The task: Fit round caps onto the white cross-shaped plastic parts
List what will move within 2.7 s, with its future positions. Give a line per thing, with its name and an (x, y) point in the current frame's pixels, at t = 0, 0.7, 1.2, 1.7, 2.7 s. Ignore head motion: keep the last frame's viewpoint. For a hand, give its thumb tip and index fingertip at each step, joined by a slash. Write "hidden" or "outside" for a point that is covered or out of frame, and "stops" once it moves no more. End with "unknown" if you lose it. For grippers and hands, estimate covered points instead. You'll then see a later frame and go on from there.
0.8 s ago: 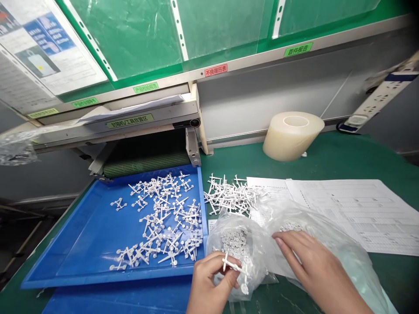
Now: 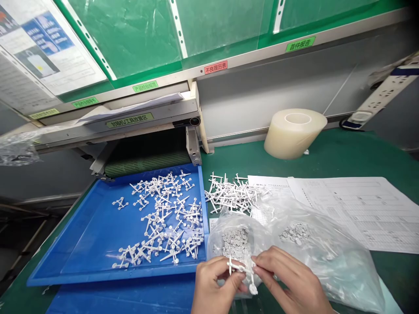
white cross-shaped plastic part: (240, 268) (233, 262) (226, 211) hidden hidden
small round white cap: (253, 289) (245, 270) (249, 267) hidden hidden
left hand: (241, 271)/(247, 276) (233, 264)/(240, 265) (220, 212)/(230, 213) (175, 211)/(181, 209) (191, 248)/(197, 243)
right hand: (256, 267)/(251, 270) (241, 269)/(249, 287) (243, 269)/(251, 279) (228, 246)/(229, 259) (232, 255)/(232, 269)

